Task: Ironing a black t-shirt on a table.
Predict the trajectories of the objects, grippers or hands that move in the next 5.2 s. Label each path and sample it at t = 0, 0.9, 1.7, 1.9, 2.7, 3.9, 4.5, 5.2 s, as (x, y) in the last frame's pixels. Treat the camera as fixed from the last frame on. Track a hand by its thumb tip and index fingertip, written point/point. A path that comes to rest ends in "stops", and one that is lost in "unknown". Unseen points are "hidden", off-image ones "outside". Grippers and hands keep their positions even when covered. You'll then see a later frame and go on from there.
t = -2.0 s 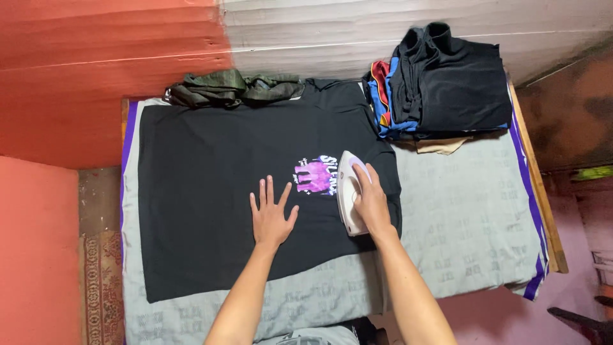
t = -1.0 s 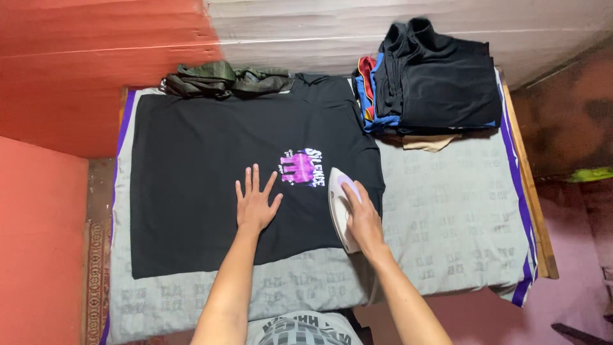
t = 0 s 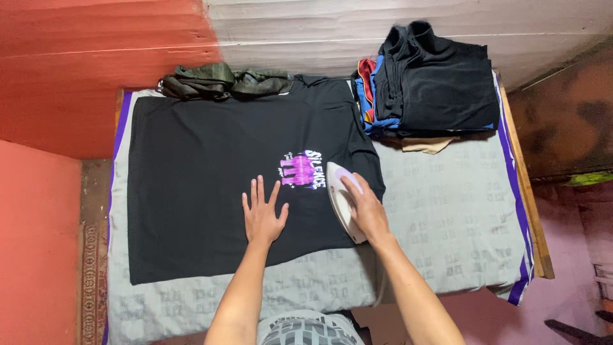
white and lilac clothes iron: (346, 202) (343, 205) (344, 173) (333, 159) (344, 159) (337, 115) stops
left hand: (286, 205)/(277, 181) (285, 204)/(276, 180) (278, 178)/(268, 154) (277, 177)/(267, 154) (275, 176)/(265, 152) (266, 161)/(258, 137) stops
right hand: (351, 199)/(343, 178) (354, 202)/(341, 179) (354, 177)/(346, 145) (339, 155)/(334, 129) (350, 159)/(345, 129) (344, 109)/(342, 81) stops

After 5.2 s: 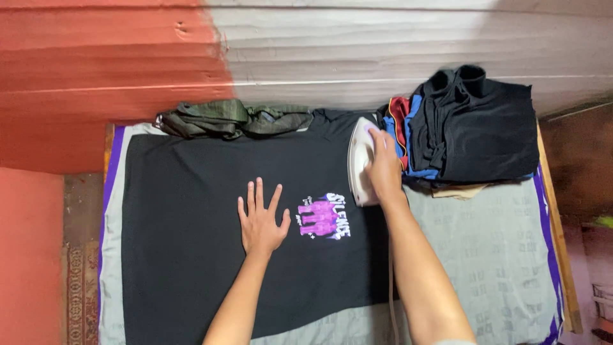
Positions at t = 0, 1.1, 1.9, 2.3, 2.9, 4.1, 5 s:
white and lilac clothes iron: (365, 163) (358, 167) (342, 178) (346, 184) (361, 214) (385, 249) (380, 256)
left hand: (285, 212)/(278, 185) (286, 211)/(278, 184) (285, 213)/(277, 186) (286, 215)/(279, 188) (279, 241)/(273, 214) (296, 265)/(284, 234) (299, 272)/(288, 242)
right hand: (373, 160)/(372, 130) (368, 167)/(356, 136) (345, 175)/(333, 152) (351, 178)/(339, 156) (371, 206)/(361, 179) (395, 246)/(395, 216) (390, 251)/(382, 223)

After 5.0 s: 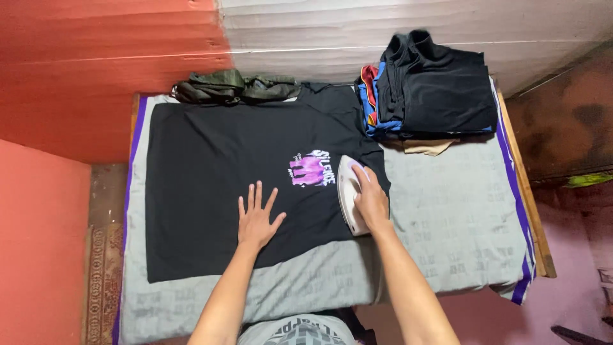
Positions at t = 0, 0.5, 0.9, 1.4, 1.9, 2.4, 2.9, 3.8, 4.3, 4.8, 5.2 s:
white and lilac clothes iron: (354, 196) (362, 210) (360, 199) (314, 209) (352, 204) (305, 175) (301, 153) (299, 146) (287, 160) (282, 130) (279, 151)
left hand: (285, 214)/(275, 188) (285, 225)/(269, 193) (288, 216)/(276, 190) (272, 213)/(262, 189) (259, 218)/(252, 194) (252, 213)/(245, 188) (249, 188)/(242, 164) (247, 187)/(241, 164) (229, 188)/(218, 165) stops
right hand: (363, 191)/(354, 165) (373, 206)/(365, 177) (370, 199)/(361, 170) (318, 212)/(306, 183) (356, 198)/(352, 176) (307, 171)/(305, 141) (305, 158)/(301, 128) (303, 151)/(296, 119) (290, 166)/(283, 136) (284, 131)/(278, 101) (282, 156)/(275, 125)

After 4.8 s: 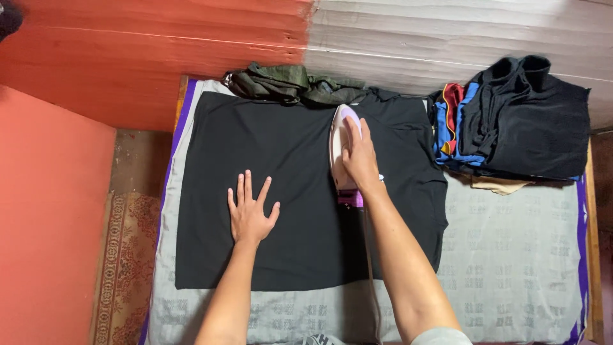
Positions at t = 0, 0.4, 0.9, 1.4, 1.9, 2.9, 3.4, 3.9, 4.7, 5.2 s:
white and lilac clothes iron: (346, 149) (341, 174) (333, 160) (330, 166) (324, 157) (318, 151) (308, 164) (304, 169) (297, 160) (290, 151)
left hand: (276, 203)/(268, 175) (276, 203)/(269, 175) (276, 201)/(268, 175) (273, 194)/(264, 175) (269, 142)/(257, 113) (238, 183)/(227, 157) (234, 185)/(225, 160) stops
right hand: (347, 149)/(349, 116) (342, 179)/(343, 145) (335, 162)/(335, 131) (332, 170)/(331, 138) (328, 161)/(328, 129) (320, 153)/(319, 119) (311, 168)/(307, 135) (310, 175)/(303, 142) (303, 168)/(295, 132) (297, 155)/(286, 123)

